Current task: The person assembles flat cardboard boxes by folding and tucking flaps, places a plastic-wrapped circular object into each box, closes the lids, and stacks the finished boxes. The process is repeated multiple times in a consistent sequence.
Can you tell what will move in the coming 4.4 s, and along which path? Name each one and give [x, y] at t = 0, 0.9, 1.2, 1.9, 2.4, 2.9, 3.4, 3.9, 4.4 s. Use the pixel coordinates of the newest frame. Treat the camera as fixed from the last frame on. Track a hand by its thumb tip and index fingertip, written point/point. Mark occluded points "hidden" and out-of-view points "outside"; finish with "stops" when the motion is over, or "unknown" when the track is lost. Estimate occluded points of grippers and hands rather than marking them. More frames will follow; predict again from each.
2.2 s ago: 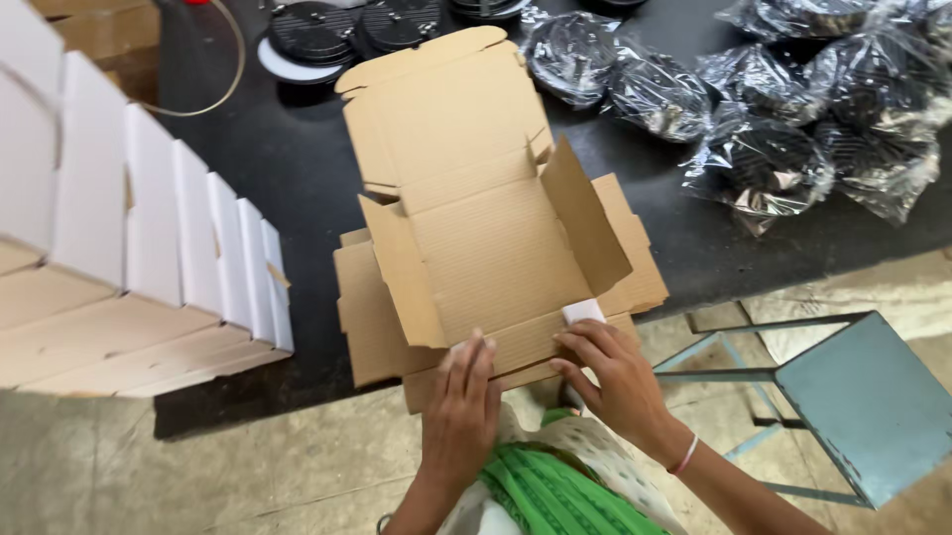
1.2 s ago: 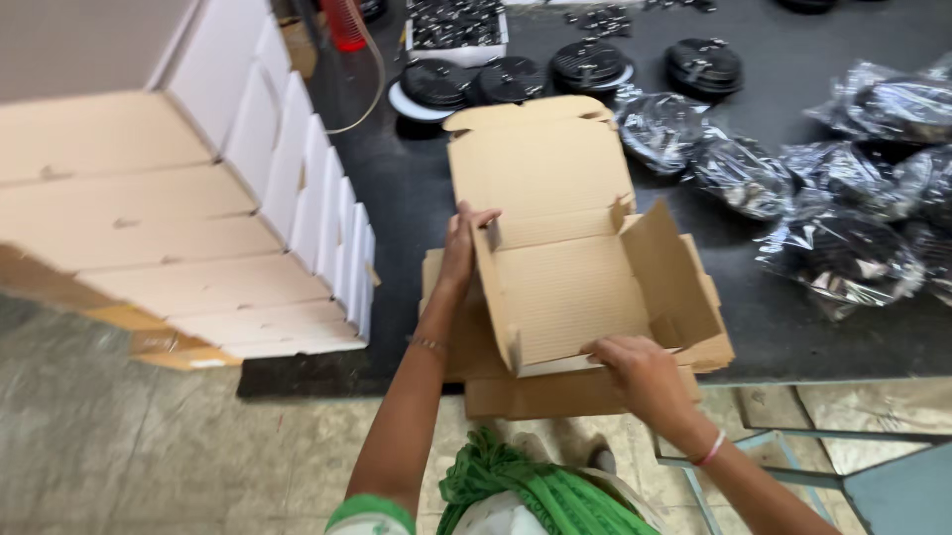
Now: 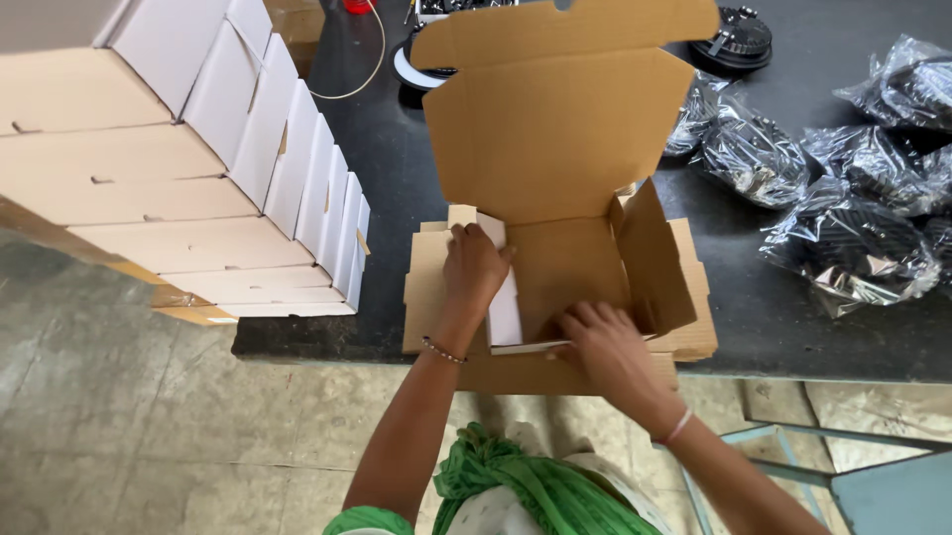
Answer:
white folding cardboard box with brown interior: [565, 267] [549, 255] [549, 257] [548, 270] [540, 274] [558, 257] stops
plastic-wrapped round black light: [690, 116] [690, 116] [690, 116] [690, 116] [690, 116] [673, 101] [711, 89] [699, 108] [718, 231]
left hand: [505, 246]/[475, 233] [640, 297]/[606, 185] [644, 297]/[624, 220] [626, 239]/[636, 241] [612, 248]/[613, 249] [554, 295]/[557, 263] [453, 292]/[448, 272] [426, 307]/[422, 290] [421, 272]/[422, 260]
right hand: [553, 352]/[557, 317] [681, 233]/[650, 233] [649, 245]/[623, 240] [624, 275]/[633, 257] [621, 302]/[629, 277] [645, 151]/[648, 121] [700, 91]/[729, 72] [670, 114]/[706, 91] [724, 263]/[773, 236]

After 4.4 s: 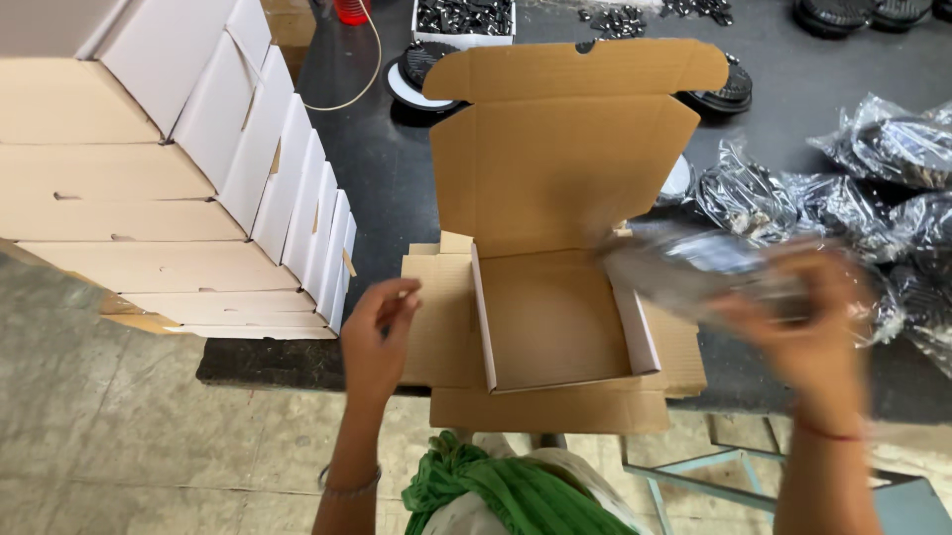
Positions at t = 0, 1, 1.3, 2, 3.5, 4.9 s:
white folding cardboard box with brown interior: [555, 297] [559, 278] [558, 314] [559, 259] [559, 209] [567, 217]
plastic-wrapped round black light: [714, 275] [557, 310] hidden hidden hidden hidden
left hand: [410, 298]/[412, 286] [498, 191]/[477, 157] [457, 313]/[477, 285] [475, 272]/[437, 211] [481, 115]/[478, 137] [486, 143]/[479, 149]
right hand: [717, 306]/[764, 282] [637, 199]/[647, 148] [655, 302]/[626, 294] [664, 247]/[662, 201] [662, 143]/[654, 145] [676, 167]/[673, 151]

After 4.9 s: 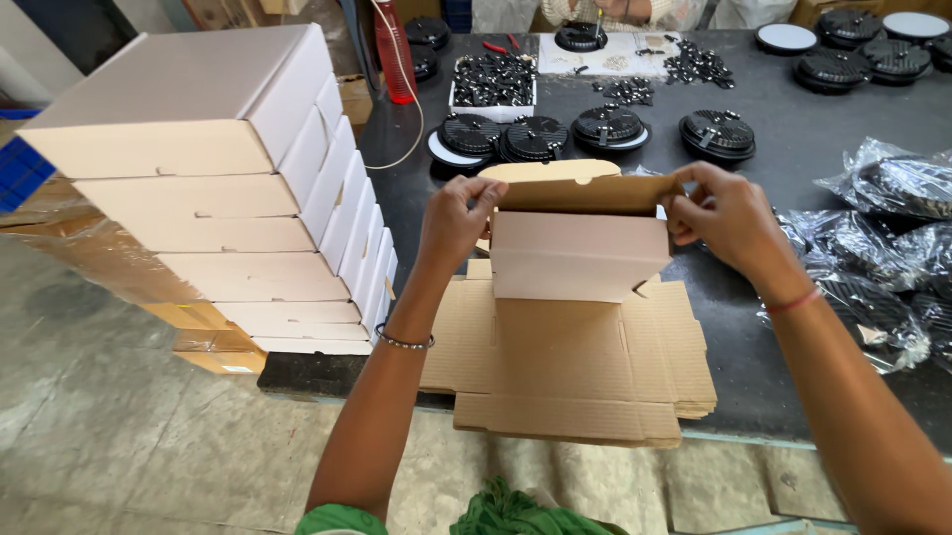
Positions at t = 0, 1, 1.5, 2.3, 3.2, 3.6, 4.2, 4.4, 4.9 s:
white folding cardboard box with brown interior: [577, 245] [574, 248] [575, 244] [573, 246] [573, 245] [616, 277] [143, 46] [172, 63] [131, 58]
left hand: [504, 183]/[500, 189] [502, 253]/[495, 198] [524, 250]/[502, 188] [526, 249]/[499, 191] [518, 231]/[504, 219] [542, 287]/[537, 261] [76, 122]/outside [73, 102]/[59, 74] [76, 87]/[17, 55]
right hand: [670, 198]/[668, 186] [658, 274]/[676, 193] [673, 226]/[678, 196] [668, 250]/[675, 186] [659, 242]/[657, 221] [743, 214]/[688, 228] outside outside outside

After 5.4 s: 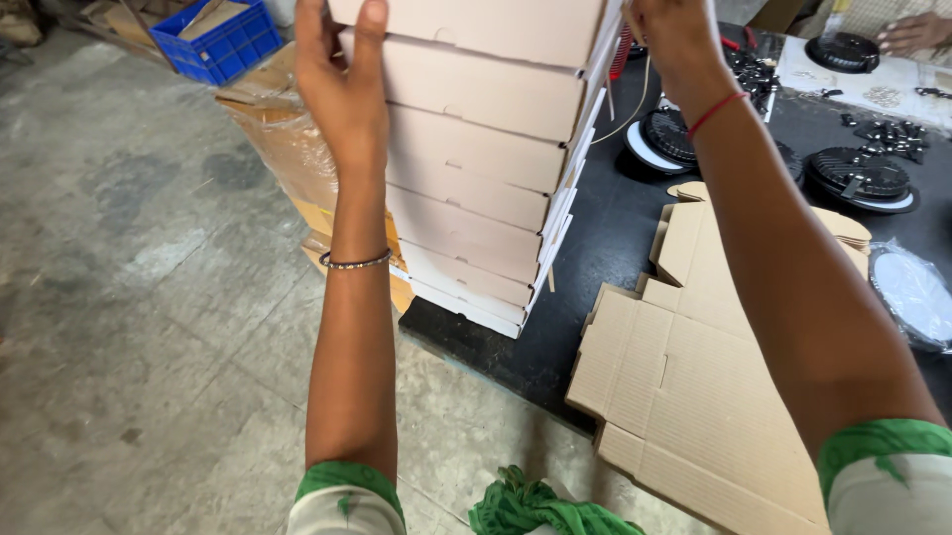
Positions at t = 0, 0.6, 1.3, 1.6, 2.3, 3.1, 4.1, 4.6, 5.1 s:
white folding cardboard box with brown interior: [476, 21] [535, 55] stops
white folding cardboard box with brown interior: [729, 394] [729, 394] [729, 394] [729, 394] [721, 398] [739, 397] [701, 399] [712, 399] [717, 396]
left hand: outside [327, 108]/[321, 88] [395, 257]/[405, 263] [388, 274]/[402, 289] [566, 408]/[542, 372] [674, 455]/[665, 388] [657, 327]/[641, 306] [670, 333]/[661, 300] [674, 287]/[660, 303]
right hand: outside [659, 13]/[613, 48] [556, 217]/[540, 222] [556, 215]/[534, 236] [855, 530]/[915, 533] [766, 482]/[810, 439] [783, 381]/[802, 369] [762, 372]/[787, 346] [800, 318]/[774, 331]

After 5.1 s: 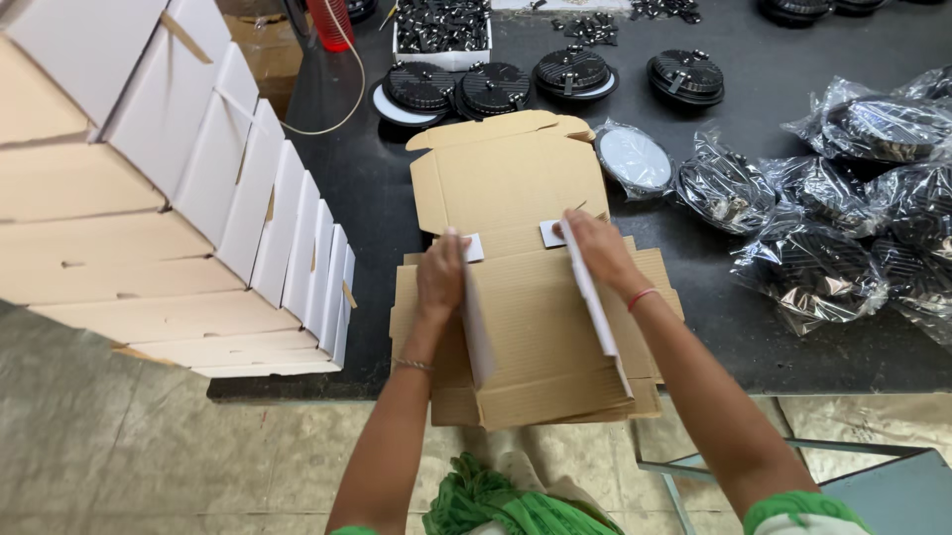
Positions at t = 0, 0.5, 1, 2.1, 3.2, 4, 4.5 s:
white folding cardboard box with brown interior: [535, 305] [529, 310] [531, 312] [530, 295] [528, 297] [521, 290] [535, 295]
left hand: [464, 230]/[463, 248] [366, 383]/[388, 376] [480, 421]/[491, 366] [402, 240]/[434, 237] [466, 311]/[441, 299] [458, 320]/[430, 271] [630, 345]/[605, 240]
right hand: [565, 212]/[558, 230] [710, 306]/[676, 319] [567, 432]/[563, 403] [558, 387]/[549, 375] [526, 399]/[520, 369] [547, 372]/[540, 341] [644, 281]/[616, 275]

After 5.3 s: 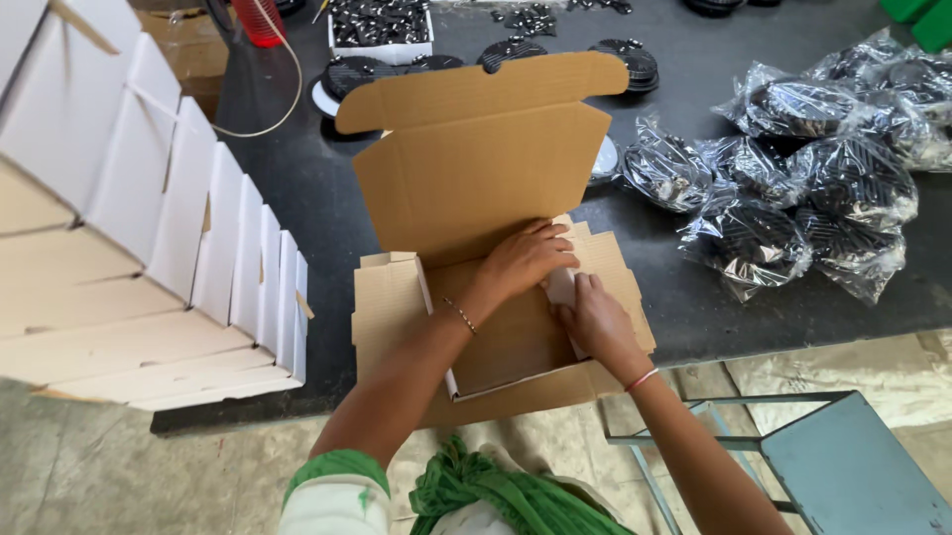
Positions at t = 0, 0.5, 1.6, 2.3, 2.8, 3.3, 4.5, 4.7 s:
white folding cardboard box with brown interior: [495, 297] [484, 316] [496, 300] [504, 282] [510, 279] [512, 304] [500, 214] [502, 216]
plastic-wrapped round black light with white face: [599, 159] [599, 159] [651, 187] [515, 316] [515, 316] hidden hidden hidden
left hand: [549, 275]/[571, 262] [551, 272]/[554, 273] [368, 329]/[352, 311] [404, 192]/[371, 178] [424, 229]/[420, 205] [478, 414]/[450, 336] [408, 130]/[399, 158] [408, 130]/[401, 160]
right hand: [561, 307]/[578, 290] [567, 331]/[571, 299] [684, 127]/[675, 130] [563, 161]/[584, 138] [586, 211]/[575, 158] [602, 352]/[574, 288] [600, 115]/[594, 113] [593, 118]/[586, 112]

